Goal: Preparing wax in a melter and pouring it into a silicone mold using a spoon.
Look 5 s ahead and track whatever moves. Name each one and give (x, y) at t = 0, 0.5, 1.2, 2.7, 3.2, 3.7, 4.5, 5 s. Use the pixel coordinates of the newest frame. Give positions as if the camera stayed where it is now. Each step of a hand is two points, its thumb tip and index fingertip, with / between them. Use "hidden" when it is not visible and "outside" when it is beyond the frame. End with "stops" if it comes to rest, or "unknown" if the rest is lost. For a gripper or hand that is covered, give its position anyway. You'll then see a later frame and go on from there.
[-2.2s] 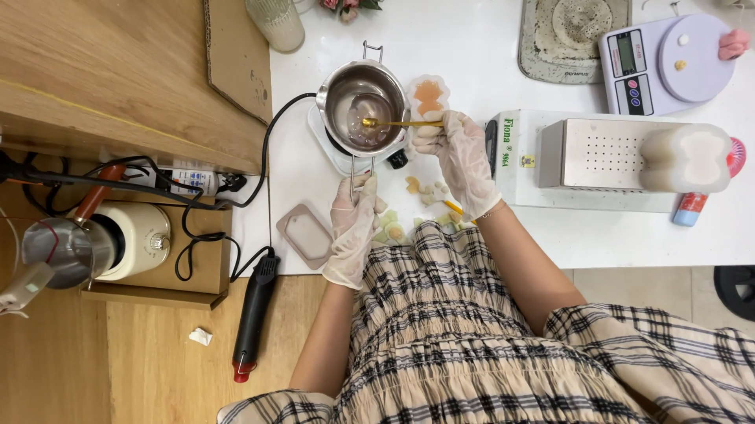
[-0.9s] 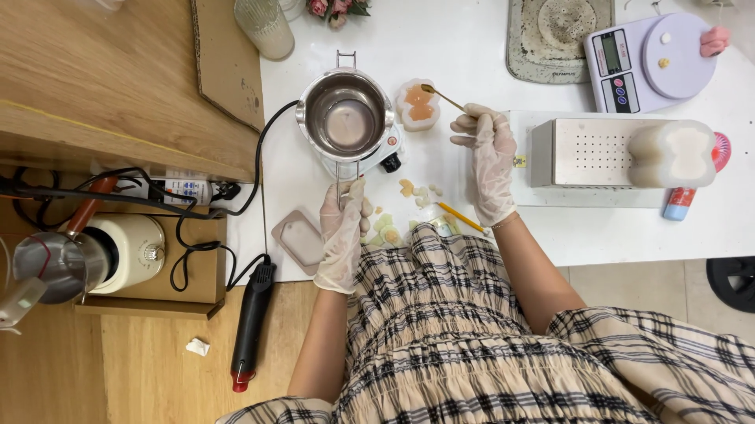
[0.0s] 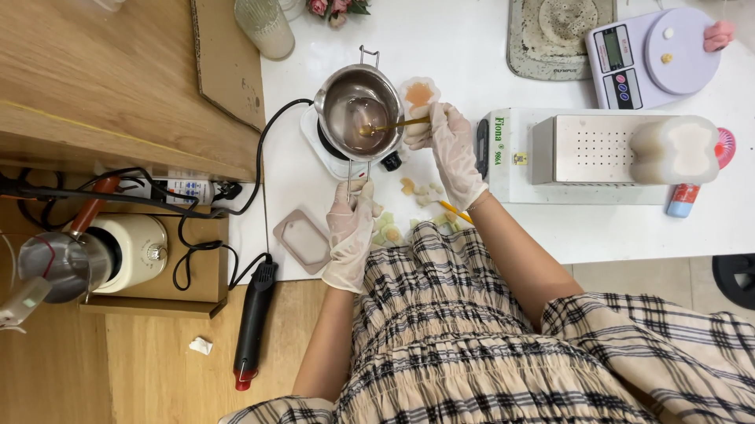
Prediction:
stainless steel melting pot: (361, 111) (347, 113) (346, 113) (360, 113) (344, 114) (343, 114) (357, 111) (357, 114)
long gold spoon: (398, 125) (427, 105) (447, 109) (400, 123) (444, 98) (446, 113) (400, 121) (392, 129)
right hand: (436, 105)/(419, 117) (485, 90)/(457, 99) (473, 108)/(460, 110) (448, 104)/(427, 116) (502, 86)/(476, 94) (476, 106)/(465, 111) (428, 120)/(418, 119) (439, 114)/(420, 123)

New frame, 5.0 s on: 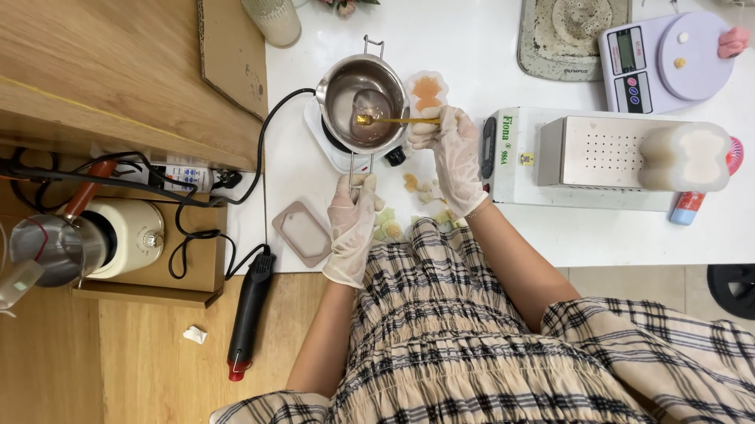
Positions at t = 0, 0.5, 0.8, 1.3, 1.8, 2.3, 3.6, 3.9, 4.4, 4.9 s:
long gold spoon: (400, 120) (454, 87) (460, 105) (454, 104) (412, 110) (403, 114) (451, 105) (446, 100) (405, 116) (400, 115)
right hand: (449, 107)/(428, 115) (512, 83)/(487, 88) (505, 99)/(487, 105) (473, 112)/(470, 107) (444, 106)/(434, 107) (442, 99)/(428, 108) (481, 104)/(471, 105) (472, 108)/(465, 104) (437, 107)/(424, 112) (450, 99)/(429, 108)

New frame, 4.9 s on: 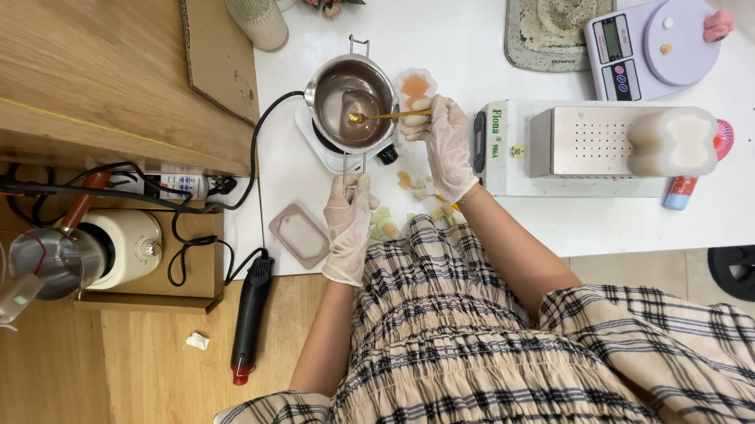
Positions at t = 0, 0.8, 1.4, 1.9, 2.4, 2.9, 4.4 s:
long gold spoon: (392, 115) (448, 94) (441, 101) (399, 109) (393, 116) (407, 102) (427, 90)
right hand: (440, 97)/(420, 107) (500, 84)/(478, 92) (468, 96)/(458, 101) (435, 102)/(423, 104) (434, 94)/(420, 106) (461, 85)/(437, 96) (477, 88)/(456, 90)

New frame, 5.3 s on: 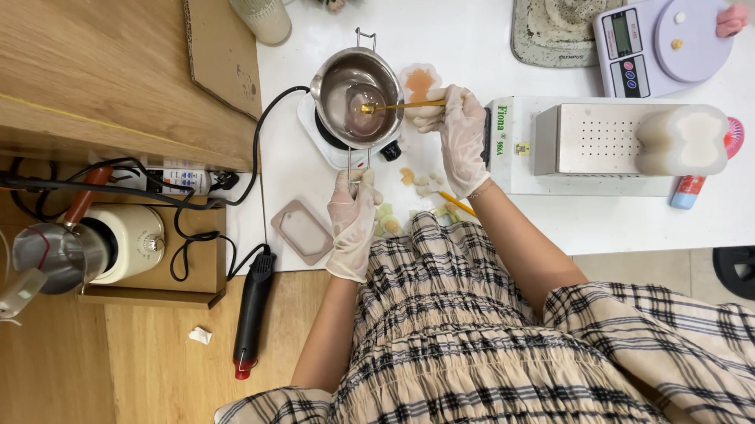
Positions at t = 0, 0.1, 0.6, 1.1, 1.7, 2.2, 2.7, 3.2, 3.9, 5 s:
long gold spoon: (405, 105) (410, 101) (454, 87) (449, 97) (422, 89) (399, 106) (406, 100) (457, 85) (444, 93) (391, 110)
right hand: (457, 86)/(436, 95) (465, 83)/(442, 93) (510, 76)/(487, 85) (481, 92)/(470, 96) (470, 85)/(453, 86) (434, 84)/(422, 96) (459, 81)/(439, 94) (514, 76)/(492, 84) (466, 100)/(463, 95) (434, 86)/(420, 101)

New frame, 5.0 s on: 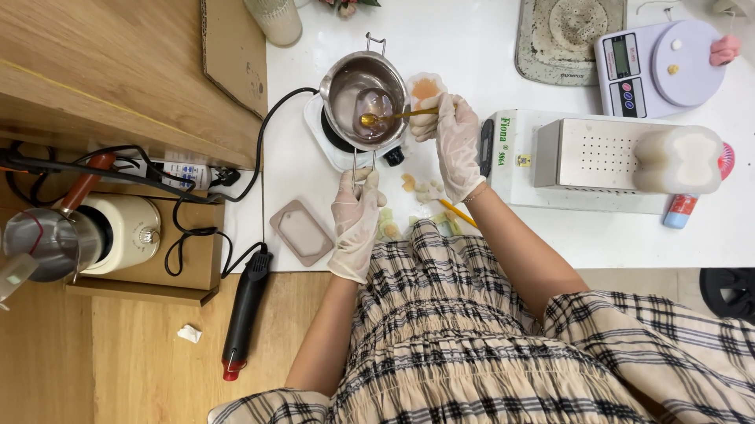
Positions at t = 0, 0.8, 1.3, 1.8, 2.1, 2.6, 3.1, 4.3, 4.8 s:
long gold spoon: (401, 115) (465, 98) (457, 100) (441, 89) (411, 109) (404, 113) (451, 91) (451, 101) (443, 82)
right hand: (445, 94)/(429, 107) (516, 89)/(496, 96) (482, 101)/(476, 101) (475, 107)/(468, 102) (444, 100)/(434, 104) (454, 95)/(434, 106) (510, 81)/(485, 87) (479, 96)/(469, 101) (500, 77)/(477, 81)

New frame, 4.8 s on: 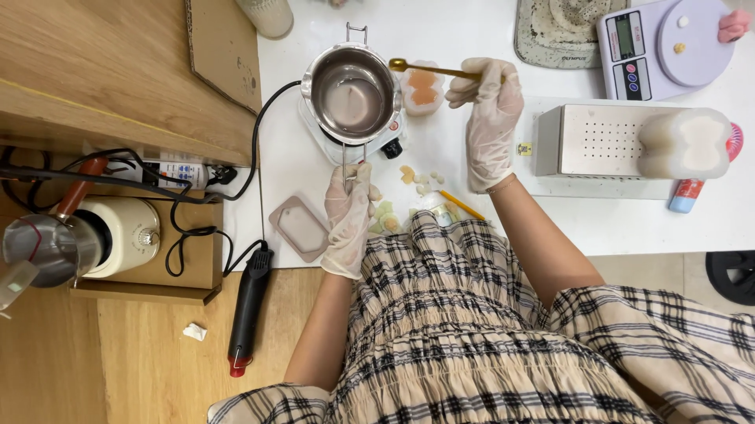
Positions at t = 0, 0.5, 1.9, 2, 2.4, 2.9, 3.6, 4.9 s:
long gold spoon: (436, 71) (404, 102) (455, 85) (453, 85) (455, 76) (404, 98) (434, 79) (454, 76)
right hand: (494, 63)/(471, 69) (444, 78)/(430, 90) (494, 70)/(479, 80) (492, 70)/(477, 80) (492, 69)/(480, 75) (434, 84)/(426, 92) (496, 63)/(469, 72) (498, 71)/(482, 75)

